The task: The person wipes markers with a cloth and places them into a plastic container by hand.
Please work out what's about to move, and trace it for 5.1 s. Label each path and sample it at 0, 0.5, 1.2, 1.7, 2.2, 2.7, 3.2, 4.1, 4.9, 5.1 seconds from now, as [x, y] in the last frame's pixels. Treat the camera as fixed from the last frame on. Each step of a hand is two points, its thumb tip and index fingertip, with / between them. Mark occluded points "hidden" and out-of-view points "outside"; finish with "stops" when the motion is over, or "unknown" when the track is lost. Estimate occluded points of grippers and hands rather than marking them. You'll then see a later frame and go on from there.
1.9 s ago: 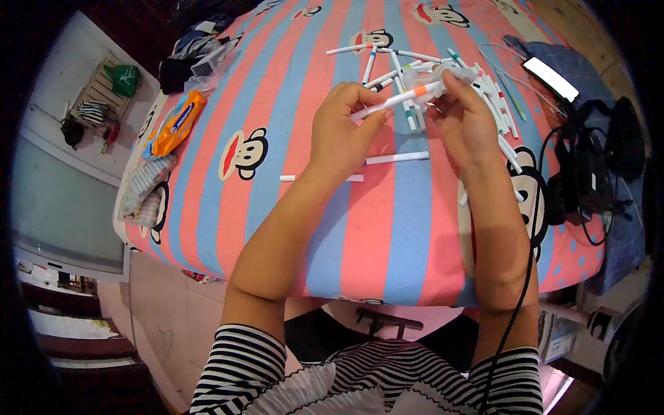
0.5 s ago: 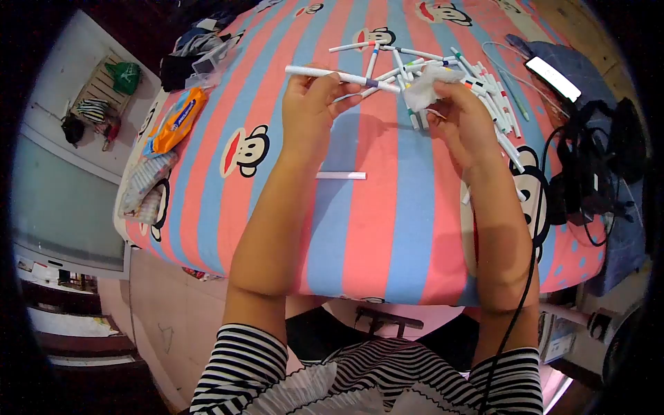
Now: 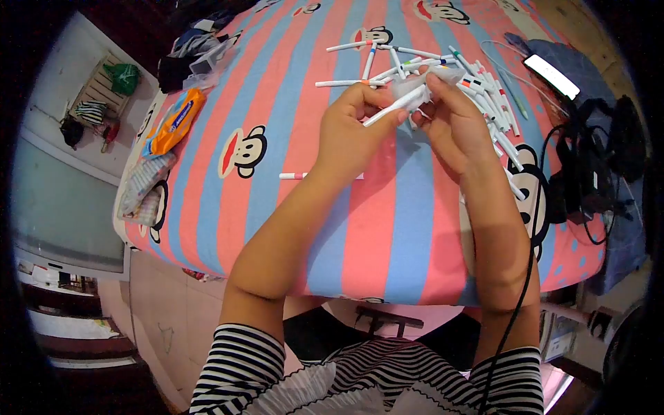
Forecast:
white wet wipe: [423, 83] [457, 69] [426, 84] [461, 68] [465, 64] [427, 84] [445, 69] [416, 99] [432, 72] [397, 92]
white marker with purple band: [403, 102] [430, 83] [434, 77] [427, 86] [435, 85] [441, 77] [409, 94] [377, 98] [370, 98] [370, 111]
left hand: [402, 109]/[394, 104] [383, 93]/[397, 110] [403, 117]/[394, 116] [392, 114]/[382, 105] [388, 100]/[395, 107] [396, 110]/[393, 103] [390, 112]/[387, 101] [369, 103]/[380, 88] [377, 104]/[375, 87] [383, 111]/[381, 95]
right hand: [435, 75]/[422, 73] [465, 62]/[455, 60] [413, 86]/[403, 79] [472, 63]/[459, 57] [478, 61]/[466, 55] [419, 83]/[410, 80] [442, 72]/[435, 61] [401, 110]/[391, 86] [430, 82]/[422, 60] [405, 100]/[401, 71]

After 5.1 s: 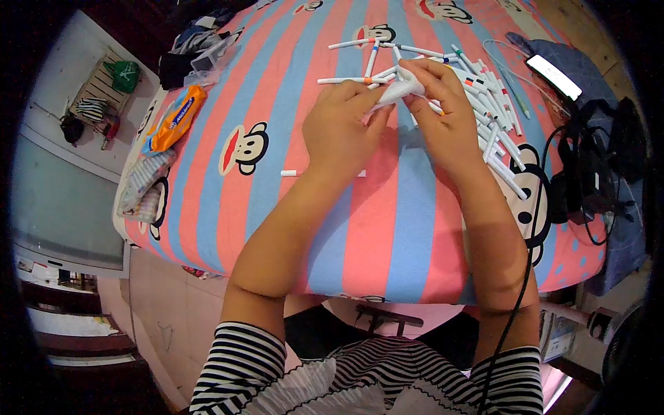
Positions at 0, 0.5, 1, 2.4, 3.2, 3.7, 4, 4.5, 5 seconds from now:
white wet wipe: [400, 89] [439, 74] [421, 88] [407, 78] [453, 72] [457, 73] [455, 73] [437, 78] [419, 88]
white marker with purple band: [373, 108] [357, 71] [372, 84] [413, 78] [417, 92] [364, 70] [311, 84] stops
white marker with pink band: [323, 173] [323, 173] [323, 173] [323, 173] [323, 173] [323, 173] [323, 173] [356, 133] [371, 74]
left hand: [387, 109]/[385, 92] [366, 78]/[367, 76] [376, 82]/[375, 79] [385, 86]/[400, 119] [395, 104]/[388, 101] [344, 89]/[335, 77] [346, 132]/[347, 107] [362, 94]/[364, 75] [338, 64]/[329, 63]
right hand: [409, 97]/[405, 68] [457, 65]/[442, 61] [443, 70]/[420, 65] [400, 92]/[386, 88] [472, 67]/[451, 55] [473, 68]/[461, 64] [469, 68]/[455, 61] [450, 69]/[438, 69] [433, 76]/[419, 79]

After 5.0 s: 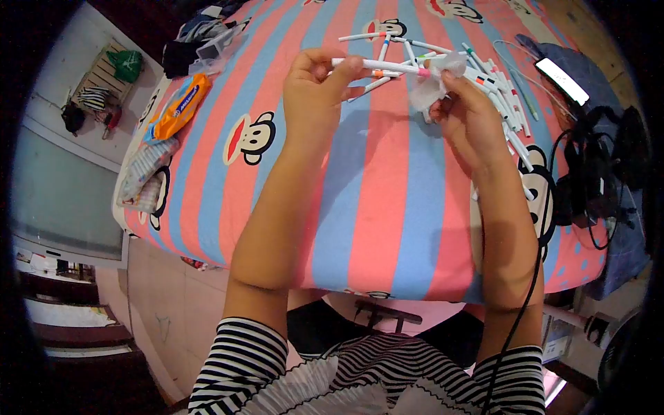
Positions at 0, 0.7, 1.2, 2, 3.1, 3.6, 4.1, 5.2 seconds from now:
white wet wipe: [434, 83] [469, 61] [436, 73] [472, 61] [426, 101] [430, 103] [472, 62] [428, 88]
white marker with pink band: [388, 66] [437, 97] [447, 73] [454, 86] [398, 101] [388, 95] [425, 89] [362, 65]
left hand: [355, 54]/[345, 52] [405, 131]/[406, 132] [421, 113]/[421, 123] [422, 110]/[426, 123] [399, 110]/[397, 103] [386, 103]/[380, 94] [412, 110]/[402, 107] [330, 51]/[342, 56]
right hand: [449, 73]/[434, 75] [479, 61]/[464, 60] [445, 69]/[426, 74] [492, 59]/[476, 54] [429, 111]/[411, 76] [425, 110]/[411, 76] [475, 64]/[463, 56] [431, 84]/[417, 87]

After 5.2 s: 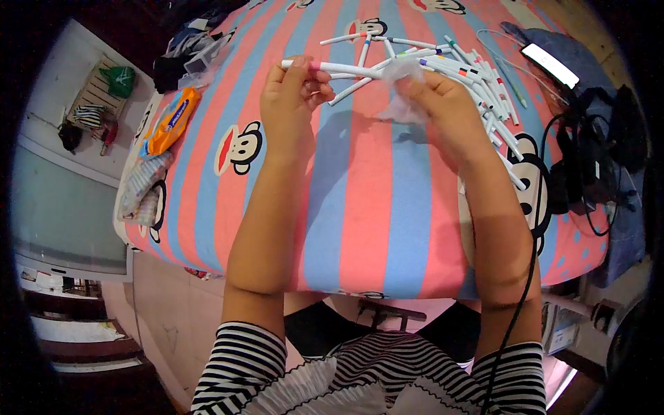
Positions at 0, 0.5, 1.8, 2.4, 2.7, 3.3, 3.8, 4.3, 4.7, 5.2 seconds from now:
white wet wipe: [403, 85] [427, 70] [433, 68] [536, 69] [543, 70] [529, 66] [544, 77] [541, 78] [545, 75] [441, 58]
white marker with pink band: [338, 68] [399, 83] [413, 82] [355, 93] stops
white marker with black band: hidden hidden hidden hidden hidden hidden hidden hidden [471, 45] [392, 87]
left hand: [300, 59]/[314, 62] [383, 110]/[375, 111] [381, 99]/[389, 120] [490, 321]/[539, 284] [556, 375]/[585, 336] [540, 394]/[576, 364] [477, 300]/[505, 274] [462, 71]/[463, 69] [480, 48]/[472, 37] [404, 92]/[388, 89]
right hand: [404, 80]/[391, 85] [429, 58]/[416, 63] [456, 55]/[427, 48] [558, 71]/[547, 60] [564, 72]/[552, 55] [550, 67]/[540, 56] [566, 82]/[556, 72] [562, 81]/[550, 69] [563, 74]/[551, 63] [462, 46]/[451, 37]

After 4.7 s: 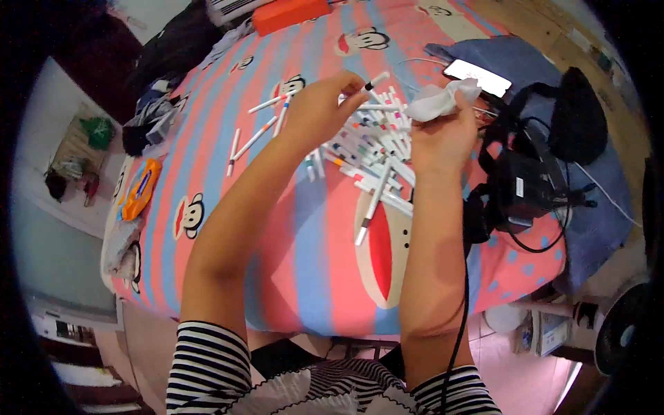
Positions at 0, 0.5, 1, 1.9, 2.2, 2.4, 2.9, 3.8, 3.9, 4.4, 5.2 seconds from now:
white wet wipe: [440, 101] [299, 134] [268, 162] [311, 130] [312, 134] [309, 135] [294, 143] [307, 128] [304, 131] [297, 134] [325, 137]
white marker with black band: [355, 96] [296, 155] [296, 168] [293, 164] [297, 164] [303, 163] [305, 173] [325, 160] [323, 160] [322, 159] [284, 138]
left hand: [363, 97]/[356, 87] [278, 171]/[269, 169] [280, 180]/[271, 181] [271, 181]/[259, 181] [270, 183]/[261, 183] [268, 180]/[276, 179] [266, 185]/[287, 179] [300, 198]/[315, 197] [298, 197]/[313, 199] [279, 186]/[309, 197] [309, 411]/[322, 376]
right hand: [460, 93]/[449, 84] [310, 119]/[307, 110] [276, 164]/[275, 151] [316, 115]/[323, 103] [320, 117]/[315, 108] [317, 122]/[311, 109] [308, 140]/[295, 117] [303, 125]/[313, 116] [300, 127]/[304, 119] [294, 139]/[289, 142] [330, 128]/[324, 126]

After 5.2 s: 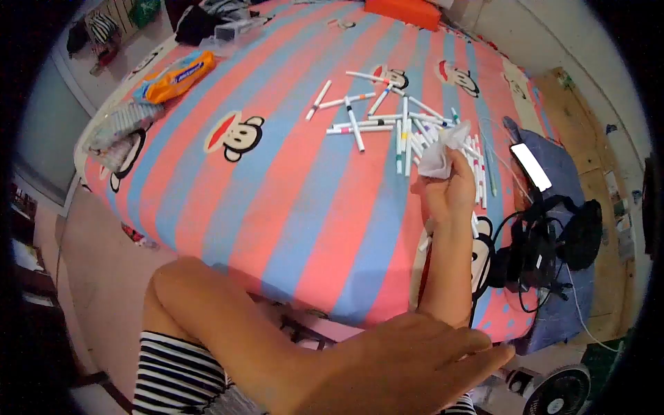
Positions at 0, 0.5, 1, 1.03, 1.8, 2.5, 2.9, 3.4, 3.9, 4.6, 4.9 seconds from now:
white wet wipe: [442, 150] [448, 150] [453, 150] [453, 151] [371, 155] hidden hidden hidden hidden hidden hidden
clear plastic container: [236, 32] [236, 32] [236, 32] [236, 32] [236, 32] [236, 32] [236, 32] [238, 25] [234, 25] [301, 163] [308, 163]
left hand: [460, 388]/[507, 345] [493, 385]/[527, 325] [497, 385]/[522, 344] [496, 382]/[520, 342] [339, 152]/[339, 144] [140, 73]/[136, 64] [234, 53]/[232, 42] [229, 32]/[218, 38] [235, 30]/[228, 3] [283, 150]/[298, 119] [272, 193]/[288, 117]
right hand: [454, 148]/[444, 141] [458, 145]/[447, 134] [462, 147]/[449, 133] [463, 148]/[450, 133] [386, 164]/[380, 146] [407, 149]/[383, 146] [442, 147]/[407, 141] [486, 154]/[433, 116] [502, 157]/[450, 114] [396, 177]/[379, 132] [350, 196]/[352, 162]

